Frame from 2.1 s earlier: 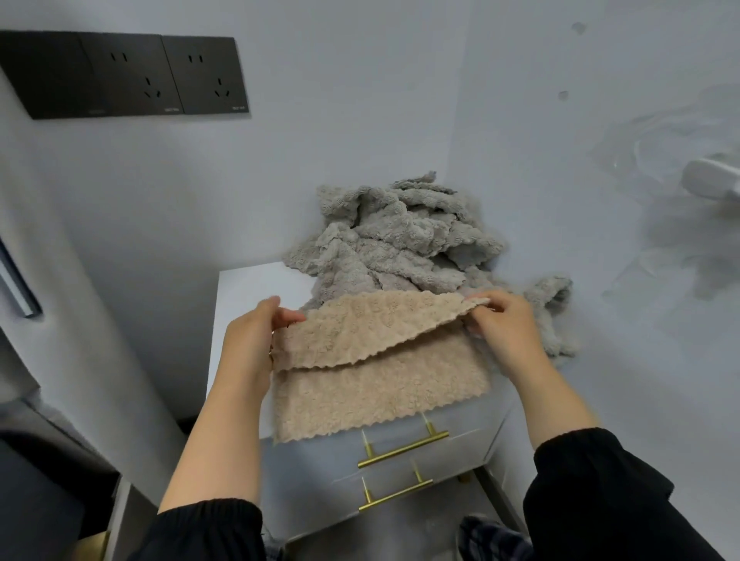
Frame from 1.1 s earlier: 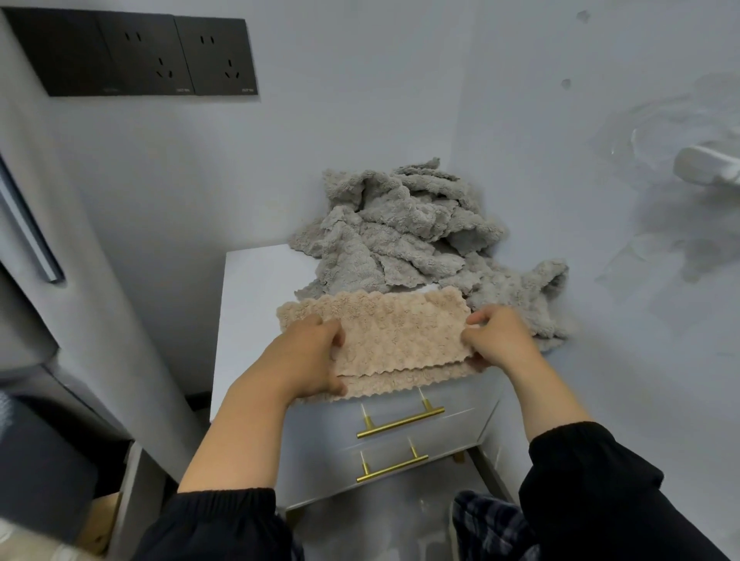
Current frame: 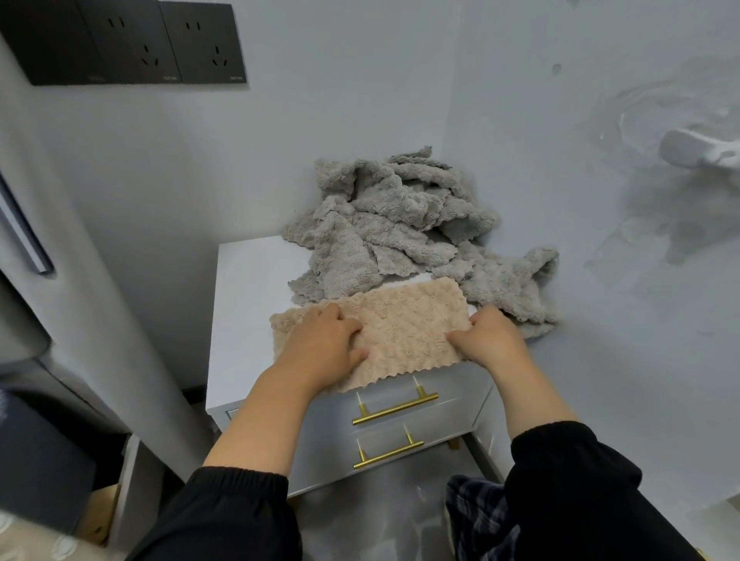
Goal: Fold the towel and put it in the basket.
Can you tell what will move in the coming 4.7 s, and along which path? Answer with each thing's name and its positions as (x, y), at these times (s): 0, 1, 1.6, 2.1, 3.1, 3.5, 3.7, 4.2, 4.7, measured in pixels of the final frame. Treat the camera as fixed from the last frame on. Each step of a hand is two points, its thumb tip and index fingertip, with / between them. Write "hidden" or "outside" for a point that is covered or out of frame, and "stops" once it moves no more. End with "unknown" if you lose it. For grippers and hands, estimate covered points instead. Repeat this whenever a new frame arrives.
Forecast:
beige towel: (379, 333) (406, 361) (415, 360) (383, 349) (381, 374) (383, 365) (386, 349) (395, 343) (396, 346)
left hand: (368, 346)/(361, 322) (380, 312)/(383, 294) (367, 308)/(366, 313) (340, 282)/(349, 270) (354, 336)/(347, 320) (349, 325)/(337, 320) (340, 304)/(340, 299) (348, 320)/(351, 305) (363, 323)/(352, 322)
right hand: (452, 334)/(468, 335) (430, 319)/(427, 283) (434, 314)/(440, 314) (418, 279)/(411, 276) (416, 335)/(415, 316) (423, 321)/(423, 316) (425, 299)/(419, 290) (437, 306)/(425, 300) (428, 308)/(434, 323)

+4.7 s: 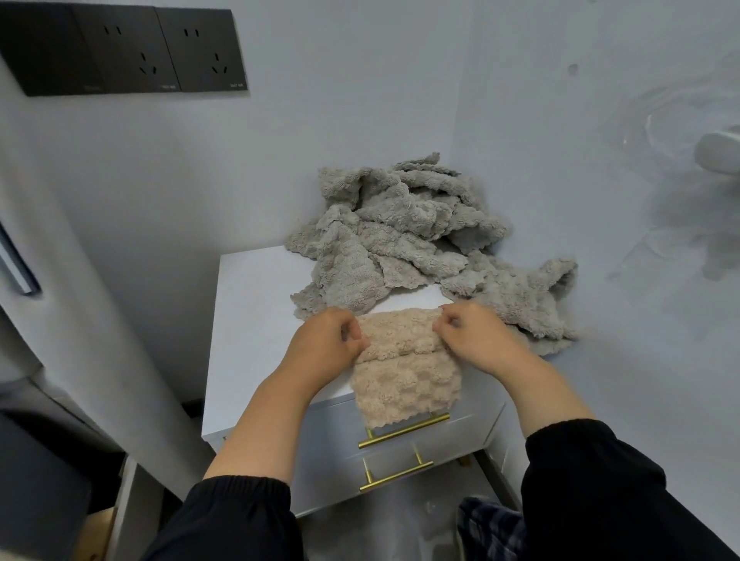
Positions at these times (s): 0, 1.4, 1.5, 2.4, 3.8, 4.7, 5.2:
beige towel: (405, 364) (392, 336) (392, 339) (393, 350) (679, 489) outside outside
left hand: (369, 340)/(358, 340) (337, 332)/(346, 324) (333, 339)/(346, 327) (375, 353)/(356, 322) (654, 503)/(623, 483) outside outside
right hand: (438, 323)/(444, 340) (438, 328)/(423, 308) (442, 331)/(424, 309) (416, 350)/(415, 310) (694, 456)/(717, 442) outside outside

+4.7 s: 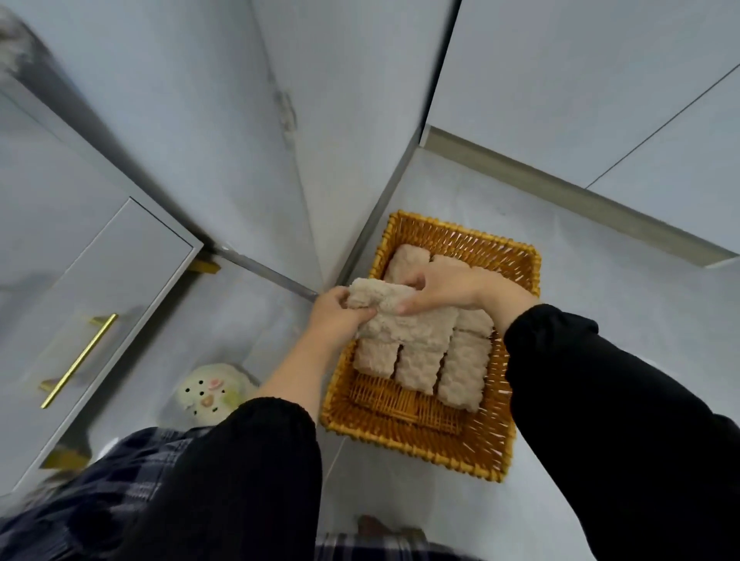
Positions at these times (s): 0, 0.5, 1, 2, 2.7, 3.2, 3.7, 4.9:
beige towel: (401, 316) (399, 384) (374, 400) (373, 399) (379, 403) (379, 403) hidden hidden
left hand: (377, 310)/(370, 298) (346, 369)/(340, 368) (346, 364)/(340, 368) (345, 362)/(339, 363) (338, 351)/(337, 356) (170, 244)/(183, 245) outside outside
right hand: (389, 309)/(395, 307) (399, 380)/(401, 370) (382, 388)/(387, 397) (393, 413)/(370, 378) (385, 382)/(377, 349) (221, 302)/(222, 260) outside outside

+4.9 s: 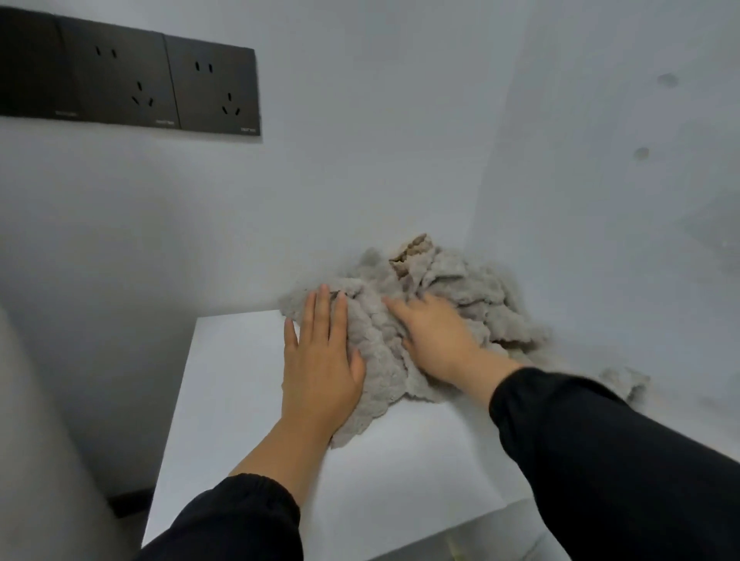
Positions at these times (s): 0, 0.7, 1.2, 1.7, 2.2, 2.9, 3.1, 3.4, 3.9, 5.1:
beige towel: (410, 249) (410, 249) (407, 261) (419, 192) (422, 259) (402, 271) (399, 260) (416, 266) (453, 281) (445, 520)
pile of gray towels: (410, 330) (408, 337) (398, 328) (405, 316) (415, 323) (426, 311) (421, 310) (426, 315) (505, 363) (505, 363)
left hand: (351, 349)/(335, 299) (374, 338)/(371, 292) (380, 321)/(368, 277) (381, 318)/(370, 277) (383, 318)/(365, 273) (381, 316)/(357, 273) (376, 319)/(363, 295) (395, 352)/(378, 313) (416, 306)/(395, 255) (413, 423)/(432, 449)
right hand: (407, 335)/(386, 297) (411, 214)/(411, 224) (414, 271)/(418, 270) (451, 159)/(457, 170) (435, 257)/(443, 257) (427, 326)/(431, 292) (431, 308)/(420, 280) (457, 296)/(465, 242) (478, 253)/(474, 244) (450, 394)/(491, 464)

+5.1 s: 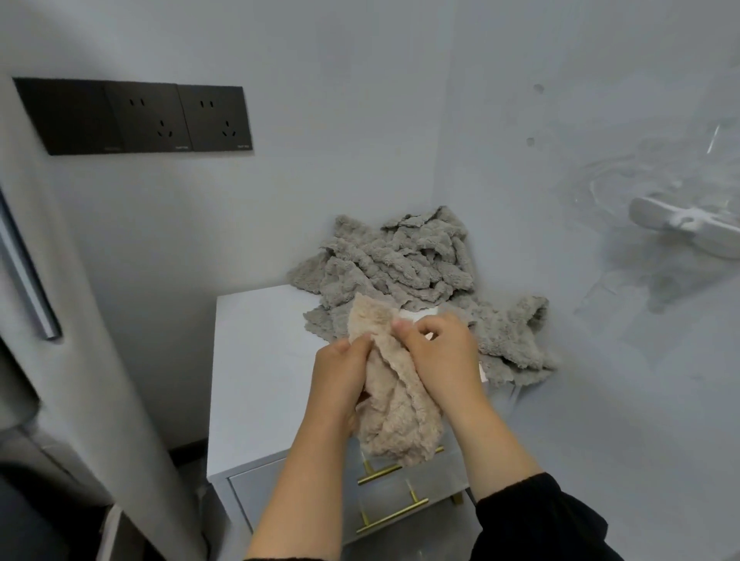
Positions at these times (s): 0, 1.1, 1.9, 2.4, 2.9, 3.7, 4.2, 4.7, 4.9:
beige towel: (393, 384) (391, 395) (382, 413) (387, 416) (381, 419) (376, 359) (374, 384) stops
left hand: (373, 334)/(386, 348) (354, 360)/(346, 344) (290, 387)/(298, 372) (322, 371)/(319, 362) (287, 351)/(302, 369) (285, 324)/(287, 307) (285, 354)/(292, 348) (276, 415)/(293, 422) (271, 428)/(284, 435)
right hand: (393, 311)/(418, 348) (428, 330)/(427, 332) (462, 336)/(463, 347) (473, 333)/(468, 335) (475, 340)/(468, 350) (446, 301)/(433, 292) (471, 357)/(451, 347) (480, 392)/(473, 379) (475, 403)/(469, 391)

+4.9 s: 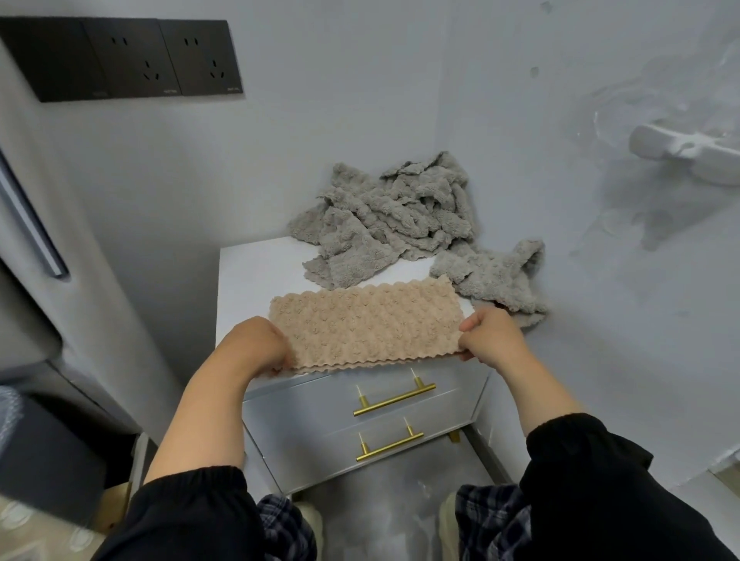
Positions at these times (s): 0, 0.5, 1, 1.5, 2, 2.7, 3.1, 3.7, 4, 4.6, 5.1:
beige towel: (368, 325) (367, 328) (383, 338) (425, 343) (383, 367) (366, 334) (367, 355) (367, 357) (369, 357) (375, 336) (376, 342)
left hand: (271, 363)/(283, 369) (374, 341)/(364, 307) (395, 340)/(378, 349) (409, 348)/(391, 303) (373, 310)/(382, 312) (314, 264)/(326, 259) (321, 308)/(333, 304) (336, 318)/(329, 310) (333, 326)/(329, 318) (314, 303)/(326, 295) (328, 305)/(330, 318)
right hand: (466, 344)/(460, 332) (440, 323)/(456, 352) (450, 312)/(466, 316) (432, 316)/(441, 292) (427, 337)/(435, 328) (397, 263)/(391, 260) (399, 300)/(392, 292) (394, 312)/(389, 292) (398, 311)/(390, 305) (411, 291)/(398, 279) (392, 306)/(403, 308)

